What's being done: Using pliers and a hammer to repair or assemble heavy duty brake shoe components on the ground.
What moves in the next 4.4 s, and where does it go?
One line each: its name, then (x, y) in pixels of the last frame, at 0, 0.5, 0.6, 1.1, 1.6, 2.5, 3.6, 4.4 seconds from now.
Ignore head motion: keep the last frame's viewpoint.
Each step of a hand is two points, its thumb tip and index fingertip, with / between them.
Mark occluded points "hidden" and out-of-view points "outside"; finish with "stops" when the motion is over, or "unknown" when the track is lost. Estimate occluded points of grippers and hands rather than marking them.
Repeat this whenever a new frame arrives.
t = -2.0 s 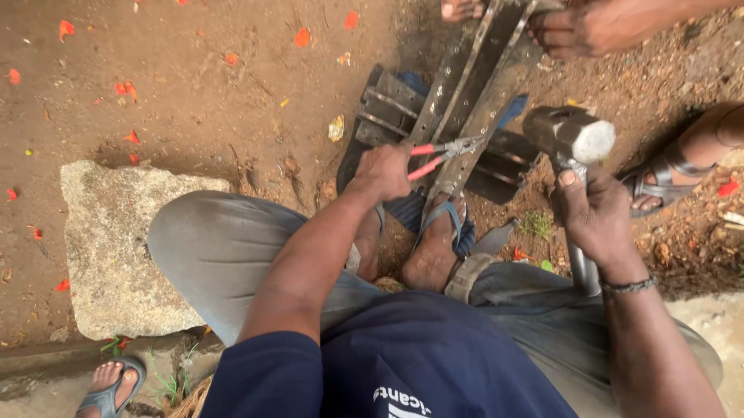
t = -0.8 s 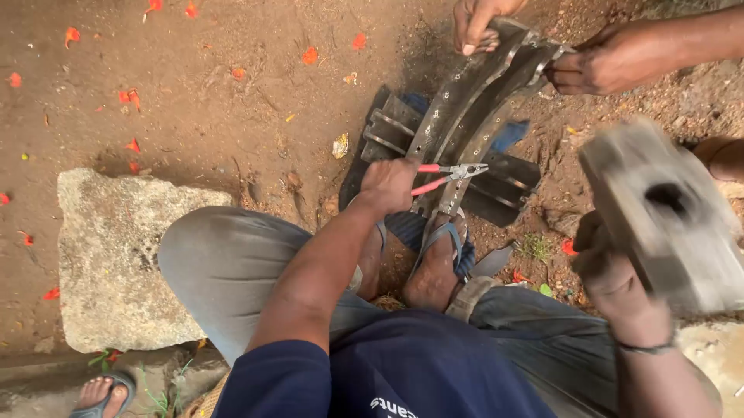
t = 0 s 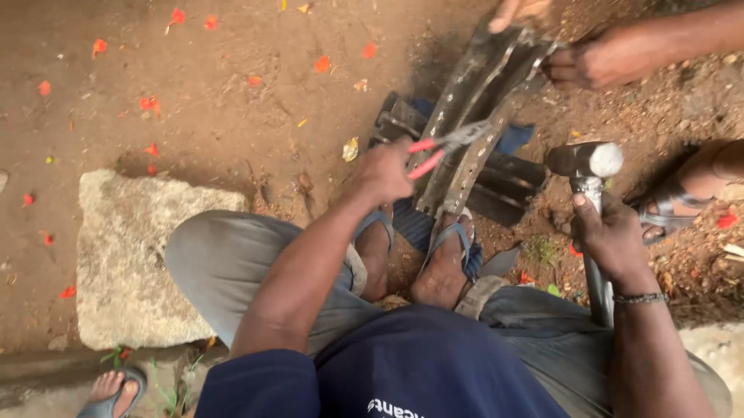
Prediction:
red-handled pliers: (448, 144) (424, 131) (426, 129) (431, 153) (432, 156) (428, 162) (405, 157) (404, 165)
metal-handled sledgehammer: (588, 195) (544, 191) (546, 190) (557, 183) (550, 188) (545, 163) (515, 183) (469, 171)
left hand: (406, 180)/(410, 147) (390, 174)/(388, 141) (389, 169)/(387, 140) (387, 181)/(391, 155) (388, 183)/(391, 156) (391, 191)/(396, 165) (379, 201)/(370, 166) (381, 199)/(375, 167)
right hand: (575, 198)/(574, 202) (530, 200)/(548, 215) (535, 197)/(550, 217) (548, 191)/(553, 212) (545, 195)/(545, 213) (539, 173)/(533, 191) (511, 188)/(506, 203) (476, 179)/(484, 178)

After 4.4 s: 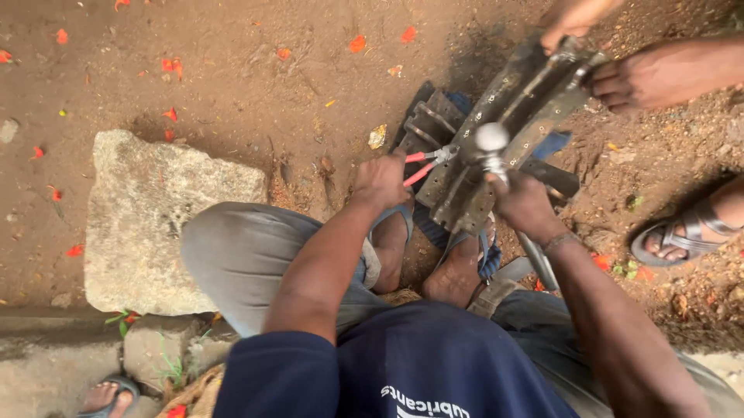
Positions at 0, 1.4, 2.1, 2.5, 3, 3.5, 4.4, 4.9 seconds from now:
red-handled pliers: (430, 161) (470, 181) (473, 180) (474, 183) (473, 178) (442, 142) (401, 90) (388, 59)
metal-handled sledgehammer: (498, 176) (700, 305) (679, 252) (722, 281) (569, 215) (602, 227) (565, 286) (571, 302)
left hand: (402, 193)/(400, 159) (417, 193)/(431, 164) (424, 197)/(437, 172) (424, 198)/(436, 171) (423, 200)/(438, 174) (406, 179)/(409, 143) (413, 154)/(412, 109) (428, 119)/(406, 96)
right hand: (504, 186)/(511, 186) (642, 285)/(628, 292) (628, 262)/(618, 254) (655, 296)/(645, 271) (552, 223)/(551, 225) (569, 232)/(573, 228) (565, 303)/(580, 294) (529, 283)/(549, 268)

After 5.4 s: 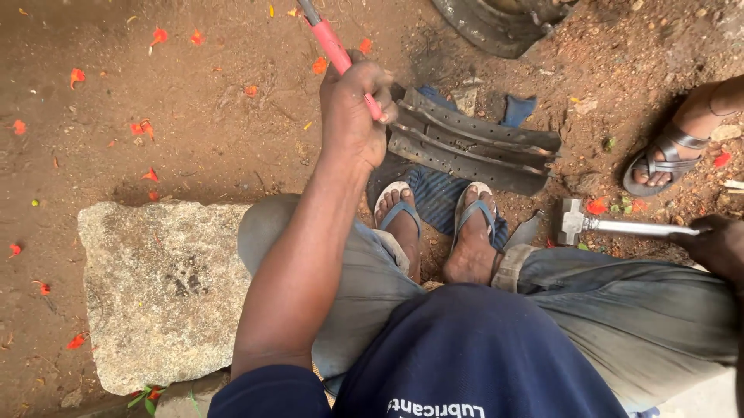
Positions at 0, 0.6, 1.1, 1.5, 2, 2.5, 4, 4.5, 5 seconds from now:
red-handled pliers: (331, 49) (320, 40) (304, 5) (270, 16) outside (355, 10) (432, 112) (432, 122) (433, 126)
metal-handled sledgehammer: (610, 225) (588, 201) (588, 201) (588, 201) (588, 201) (602, 200) (617, 165) (555, 143) (551, 140)
dark curved brake shoe: (471, 144) (471, 144) (474, 132) (467, 127) (472, 119) stops
left hand: (379, 71)/(360, 65) (368, 54)/(346, 77) (388, 66)/(355, 34) (355, 75)/(329, 46) (398, 56)/(369, 41) (406, 53)/(382, 44) (411, 157)/(402, 131) (413, 164)/(403, 137) (412, 167)/(402, 135)
right hand: (668, 229)/(689, 231) (549, 204)/(551, 195) (456, 176)/(460, 182) (447, 173)/(448, 166) (521, 134)/(533, 127) (596, 192)/(608, 187) (626, 202)/(631, 193) (539, 176)/(533, 183) (539, 173)/(537, 178)

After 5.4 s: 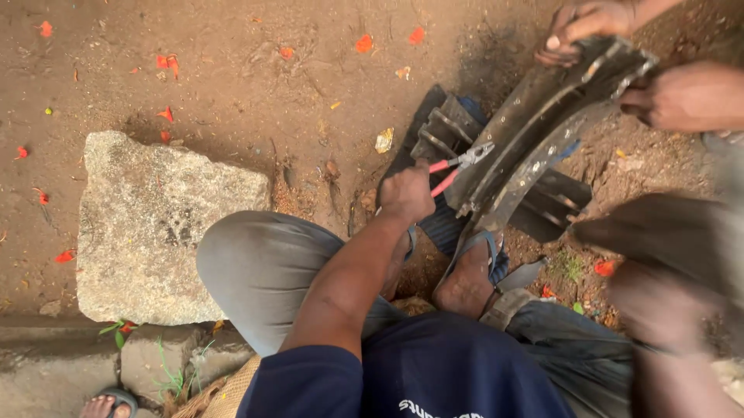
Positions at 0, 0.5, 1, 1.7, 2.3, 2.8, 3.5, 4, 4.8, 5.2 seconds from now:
red-handled pliers: (457, 165) (460, 167) (456, 163) (461, 169) (473, 174) (472, 166) (465, 188) (467, 162) (489, 172) (489, 173)
metal-handled sledgehammer: (674, 244) (587, 174) (540, 200) (556, 194) (604, 250) (583, 235) (531, 220) (523, 186) (592, 229) (592, 231)
left hand: (422, 196)/(420, 165) (426, 200)/(422, 172) (429, 201)/(424, 172) (425, 203)/(428, 170) (437, 205)/(438, 173) (432, 198)/(431, 170) (432, 191)/(433, 169) (427, 193)/(431, 168) (439, 194)/(446, 162) (438, 192)/(447, 162)
right hand: (588, 246)/(588, 242) (561, 194)/(551, 204) (540, 212)/(527, 232) (544, 200)/(545, 199) (571, 265)/(575, 263) (572, 245)/(564, 251) (525, 229)/(529, 217) (518, 191)/(512, 202) (589, 233)/(559, 244) (584, 235)/(558, 247)

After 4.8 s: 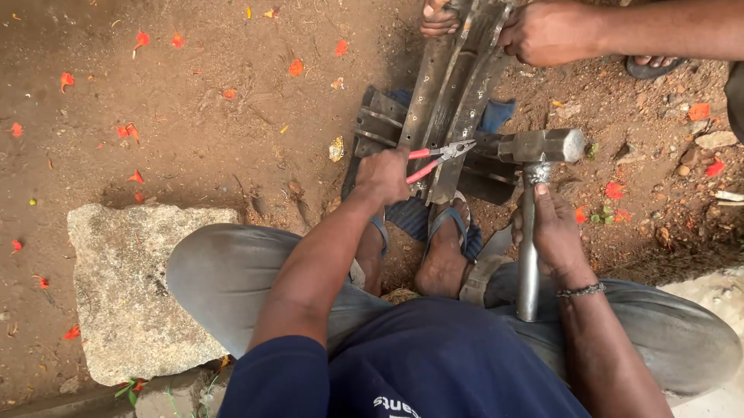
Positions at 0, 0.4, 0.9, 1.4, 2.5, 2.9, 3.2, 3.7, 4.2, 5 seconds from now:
red-handled pliers: (441, 154) (441, 155) (440, 161) (451, 158) (391, 147) (392, 148) (391, 147) (396, 152) (403, 154) (407, 157)
metal-handled sledgehammer: (536, 180) (534, 182) (636, 220) (540, 172) (527, 176) (517, 179) (513, 181) (510, 180) (585, 123) (473, 153)
left hand: (399, 187)/(399, 156) (398, 186)/(400, 155) (397, 194)/(398, 162) (403, 185)/(409, 157) (365, 186)/(362, 159) (370, 191)/(362, 162) (372, 191)/(362, 163) (374, 197)/(366, 167) (376, 192)/(368, 169) (377, 194)/(371, 170)
right hand: (542, 186)/(521, 204) (537, 189)/(519, 207) (551, 234)/(556, 233) (537, 180)/(525, 198) (528, 182)/(516, 201) (518, 188)/(509, 208) (513, 190)/(506, 210) (511, 189)/(504, 208) (521, 155)/(523, 153) (467, 164)/(474, 159)

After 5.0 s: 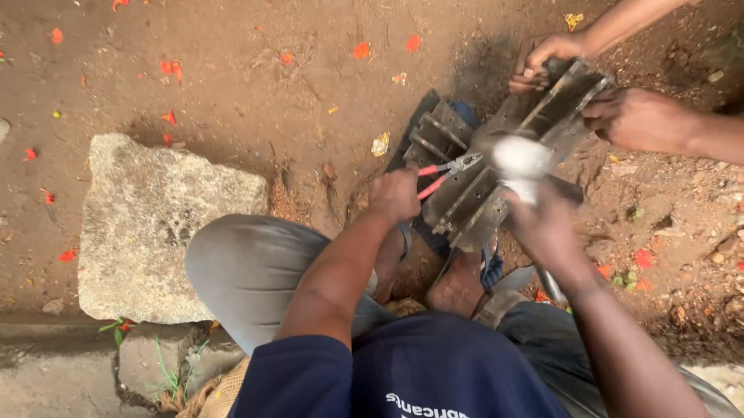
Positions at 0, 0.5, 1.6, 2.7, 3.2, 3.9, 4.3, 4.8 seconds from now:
red-handled pliers: (449, 170) (463, 155) (473, 192) (483, 198) (425, 154) (425, 169) stops
metal-handled sledgehammer: (523, 188) (585, 250) (579, 247) (611, 235) (575, 228) (559, 229) (550, 235) (551, 235)
left hand: (409, 199)/(409, 173) (424, 189)/(427, 153) (423, 195)/(437, 175) (431, 196)/(448, 173) (392, 190)/(389, 162) (393, 204)/(391, 173) (400, 207)/(395, 178) (400, 207)/(394, 173)
right hand: (515, 198)/(521, 193) (567, 268)/(567, 264) (590, 120)/(587, 117) (604, 240)/(589, 244) (573, 230)/(559, 240) (559, 233)/(549, 240) (550, 238)/(542, 250) (552, 238)/(543, 251)

